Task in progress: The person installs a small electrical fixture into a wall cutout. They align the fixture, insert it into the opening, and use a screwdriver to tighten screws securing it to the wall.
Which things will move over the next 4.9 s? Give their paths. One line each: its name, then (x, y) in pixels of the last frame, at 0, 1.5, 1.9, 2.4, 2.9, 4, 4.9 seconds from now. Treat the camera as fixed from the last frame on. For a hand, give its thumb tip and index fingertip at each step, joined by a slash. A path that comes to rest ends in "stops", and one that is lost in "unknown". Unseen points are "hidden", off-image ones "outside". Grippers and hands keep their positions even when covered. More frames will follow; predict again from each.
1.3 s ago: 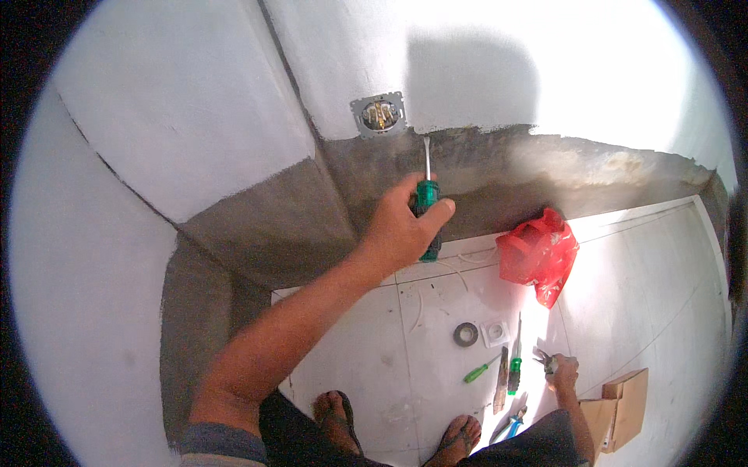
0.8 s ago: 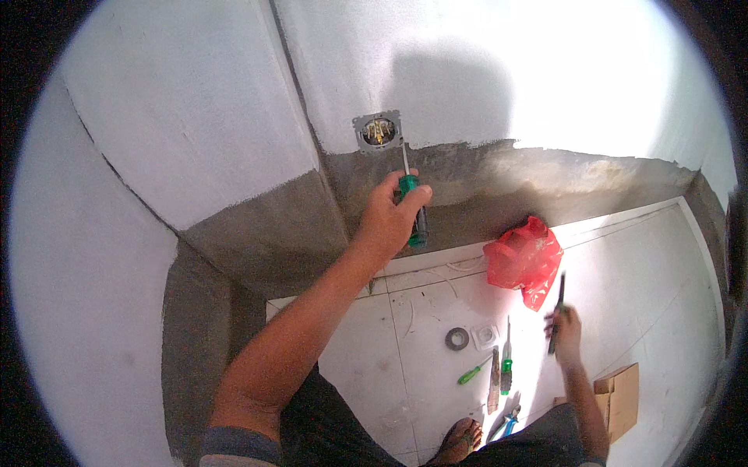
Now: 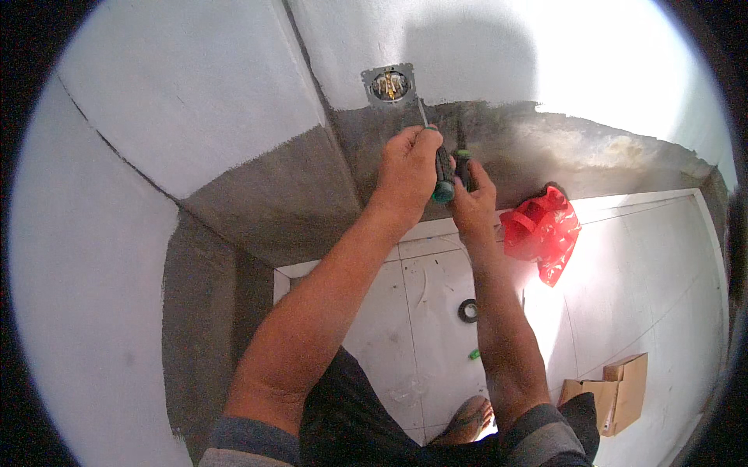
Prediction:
teal and black screwdriver: (436, 147) (435, 131) (438, 134) (438, 134) (435, 142) (426, 325) (438, 332)
green and black pliers: (462, 154) (464, 135) (474, 129) (433, 116) (468, 156) (523, 282) (530, 281)
left hand: (435, 130)/(445, 134) (429, 125)/(440, 129) (433, 124)/(443, 129) (435, 125)/(446, 131) (436, 134)/(442, 134) (417, 339)/(420, 323) (447, 335)/(436, 322)
right hand: (452, 167)/(454, 159) (449, 155)/(456, 148) (447, 149)/(453, 140) (429, 158)/(433, 150) (449, 172)/(454, 166) (521, 292)/(530, 283) (512, 348)/(524, 344)

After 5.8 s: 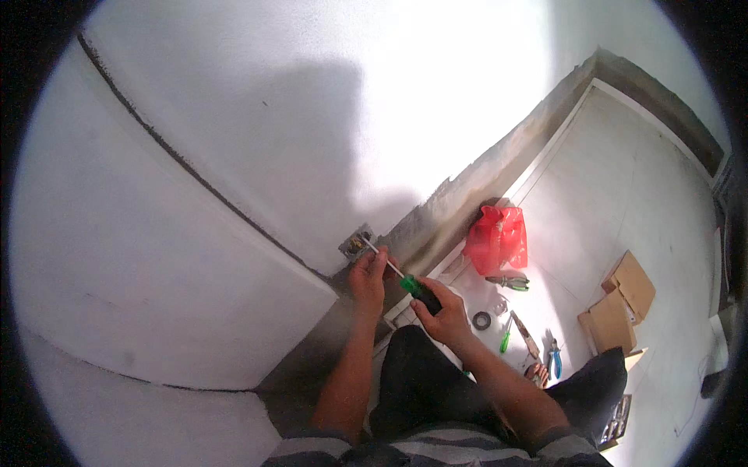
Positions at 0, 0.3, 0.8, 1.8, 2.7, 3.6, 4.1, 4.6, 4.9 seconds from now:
large green and black screwdriver: (406, 280) (402, 284) (400, 285) (399, 286) (403, 281) (405, 275) (402, 278) (387, 297) (384, 298)
left hand: (382, 256)/(388, 253) (379, 248)/(385, 250) (374, 249)/(382, 246) (374, 249)/(380, 246) (379, 252)/(392, 249) (375, 246)/(385, 244) (373, 246)/(382, 243) (360, 265)/(367, 258) (358, 264)/(365, 257)
right hand: (416, 304)/(420, 278) (410, 306)/(418, 284) (409, 305)/(415, 285) (412, 300)/(408, 291) (414, 300)/(410, 290) (415, 291)/(422, 271) (411, 295)/(417, 276) (396, 317)/(401, 299) (394, 317)/(399, 298)

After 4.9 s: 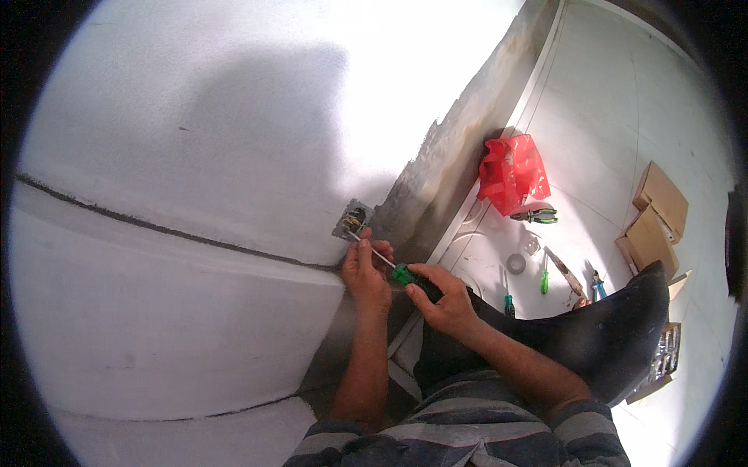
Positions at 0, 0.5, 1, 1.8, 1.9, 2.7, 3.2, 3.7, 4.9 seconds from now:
large green and black screwdriver: (397, 271) (397, 270) (398, 271) (402, 263) (403, 261) (406, 257) (406, 263) (409, 268) (400, 266)
right hand: (412, 290)/(413, 267) (412, 291)/(413, 267) (410, 295)/(412, 269) (423, 271)/(415, 263) (416, 272)/(414, 256) (423, 264)/(419, 252) (421, 265)/(418, 264) (419, 276)/(418, 273) (408, 281)/(411, 261)

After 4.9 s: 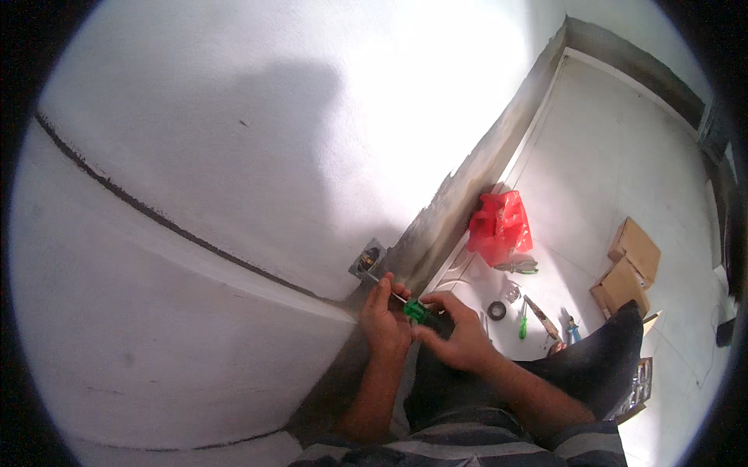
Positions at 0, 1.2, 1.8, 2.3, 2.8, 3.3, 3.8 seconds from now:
large green and black screwdriver: (411, 307) (416, 295) (415, 295) (413, 294) (417, 290) (414, 290) (419, 287)
left hand: (383, 281)/(389, 275) (384, 264)/(386, 259) (381, 265)/(384, 258) (382, 262)/(385, 257) (381, 261)/(384, 254) (387, 270)/(395, 258) (392, 262)/(394, 253)
right hand: (423, 321)/(426, 303) (433, 315)/(435, 291) (429, 315)/(431, 291) (427, 315)/(430, 290) (430, 311)/(433, 288) (426, 306)/(431, 293) (433, 295)/(436, 284)

